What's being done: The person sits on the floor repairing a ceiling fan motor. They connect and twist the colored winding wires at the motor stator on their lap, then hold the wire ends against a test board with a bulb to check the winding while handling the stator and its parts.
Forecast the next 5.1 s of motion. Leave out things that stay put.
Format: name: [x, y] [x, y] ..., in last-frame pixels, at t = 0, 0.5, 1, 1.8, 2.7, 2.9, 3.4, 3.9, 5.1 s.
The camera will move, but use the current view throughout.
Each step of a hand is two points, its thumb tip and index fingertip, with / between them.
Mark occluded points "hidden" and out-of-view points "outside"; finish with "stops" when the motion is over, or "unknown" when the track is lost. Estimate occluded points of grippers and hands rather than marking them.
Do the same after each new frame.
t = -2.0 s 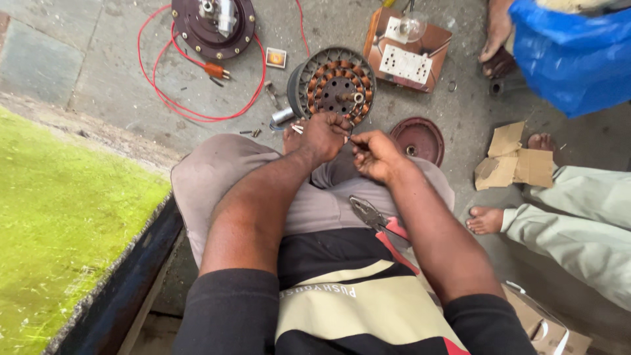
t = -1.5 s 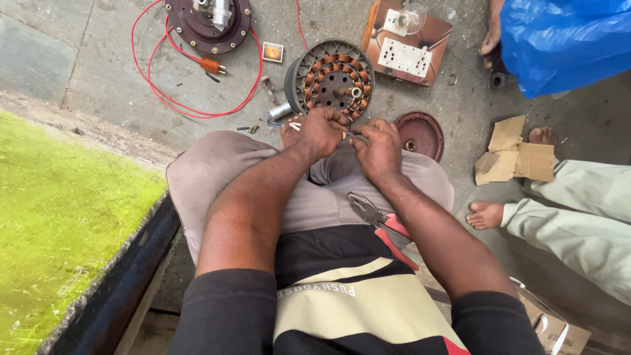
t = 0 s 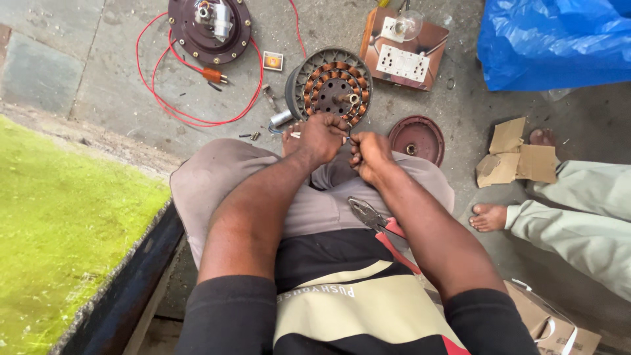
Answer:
colored lead wires with white sleeves: [345, 137] [347, 138] [346, 138] [346, 137] [343, 135] [343, 134] [346, 131] hidden [340, 112]
left hand: [345, 134]/[350, 126] [346, 136]/[349, 128] [345, 137]/[348, 129] [344, 135]/[348, 128] [341, 133]/[347, 124] [341, 133]/[345, 125] [342, 138]/[345, 129] [343, 118]/[344, 110] [343, 113]/[340, 106]
right hand: [350, 132]/[350, 139] [363, 131]/[363, 141] [357, 144]/[359, 136] [357, 138]/[356, 135] [356, 136]/[351, 132] [354, 136]/[348, 132] [350, 130]/[351, 128] [355, 112]/[343, 113] [343, 98]/[339, 105]

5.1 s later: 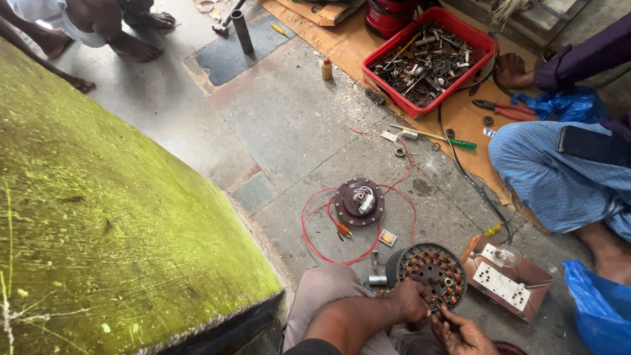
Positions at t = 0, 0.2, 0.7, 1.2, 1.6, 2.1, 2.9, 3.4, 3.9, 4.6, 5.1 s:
colored lead wires with white sleeves: [431, 309] [430, 309] [431, 305] [413, 313] [415, 311] [415, 303] [409, 301] [413, 304] [411, 303] [407, 306] [421, 300]
left hand: [434, 311]/[432, 304] [433, 315]/[428, 304] [435, 314]/[428, 304] [397, 286]/[379, 271] [396, 315]/[397, 314] [387, 324]/[384, 320] [387, 303]/[391, 296] [389, 301]/[393, 297] [388, 297]/[393, 293] [388, 300]/[390, 295] [399, 286]/[401, 278]
right hand: [437, 298]/[431, 302] [436, 301]/[427, 306] [427, 298]/[422, 300] [429, 306]/[424, 307] [431, 302]/[424, 307] [432, 296]/[422, 300] [404, 309]/[395, 308] [407, 311]/[402, 308] [414, 315]/[412, 316] [421, 316]/[413, 316] [441, 301]/[442, 300]

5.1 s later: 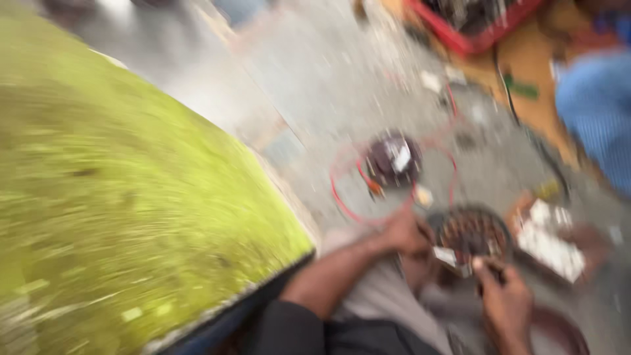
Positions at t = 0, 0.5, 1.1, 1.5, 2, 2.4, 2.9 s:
colored lead wires with white sleeves: [454, 260] [439, 241] [443, 241] [449, 245] [444, 248] [442, 248] [449, 251]
left hand: [430, 245]/[433, 237] [439, 246]/[436, 238] [448, 235]/[444, 239] [439, 231]/[435, 236] [440, 243]/[436, 242] stops
right hand: [475, 263]/[477, 261] [439, 247]/[439, 235] [450, 240]/[449, 234] [464, 250]/[463, 245] [452, 251]/[447, 245] [448, 249]/[440, 245] [464, 255]/[458, 248]

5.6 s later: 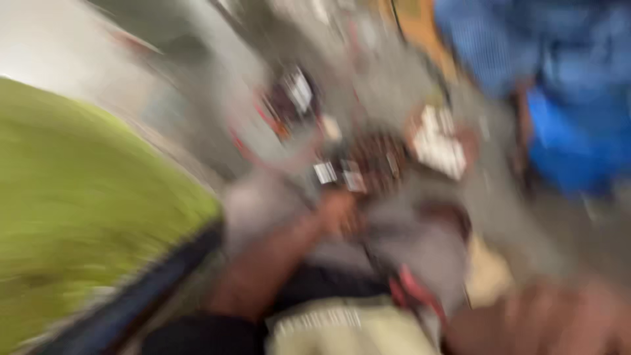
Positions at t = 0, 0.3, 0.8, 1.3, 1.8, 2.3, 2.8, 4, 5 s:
colored lead wires with white sleeves: hidden [345, 181] [366, 183] [365, 182] [370, 184] [376, 183] [380, 182] stops
left hand: [363, 183]/[361, 199] [348, 183]/[344, 188] [349, 173]/[361, 167] [355, 173]/[360, 168] [369, 180]/[373, 174] [378, 180]/[382, 172] stops

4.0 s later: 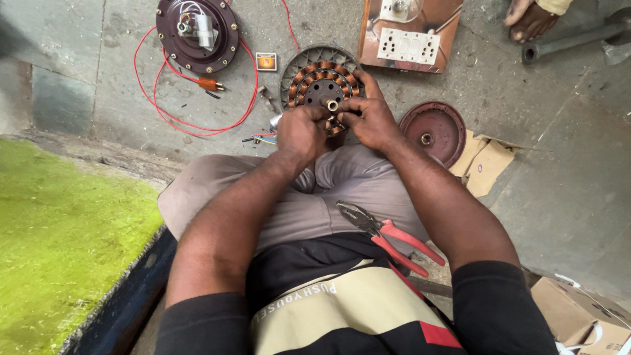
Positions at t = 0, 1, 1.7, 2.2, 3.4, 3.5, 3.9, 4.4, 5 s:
colored lead wires with white sleeves: [328, 119] [330, 120] [334, 121] [336, 123] [317, 133] [316, 133] [317, 134] [318, 130] [320, 128]
left hand: [325, 121]/[330, 112] [328, 124]/[330, 116] [332, 122]/[332, 112] [335, 123]/[333, 115] [309, 151]/[305, 139] [309, 151]/[304, 138] [304, 139]/[307, 134] [312, 139]/[311, 132] [311, 137]/[314, 128]
right hand: [341, 120]/[338, 109] [342, 118]/[339, 110] [343, 119]/[339, 109] [345, 117]/[342, 107] [334, 134]/[330, 121] stops

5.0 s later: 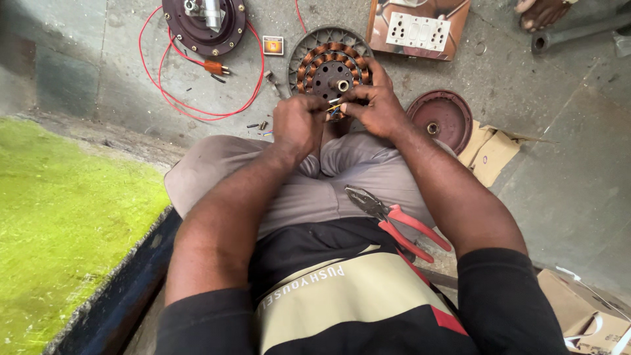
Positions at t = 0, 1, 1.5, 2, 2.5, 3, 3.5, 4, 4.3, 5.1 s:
left hand: [323, 114]/[326, 104] [331, 113]/[334, 103] [323, 106]/[332, 92] [326, 104]/[332, 95] stops

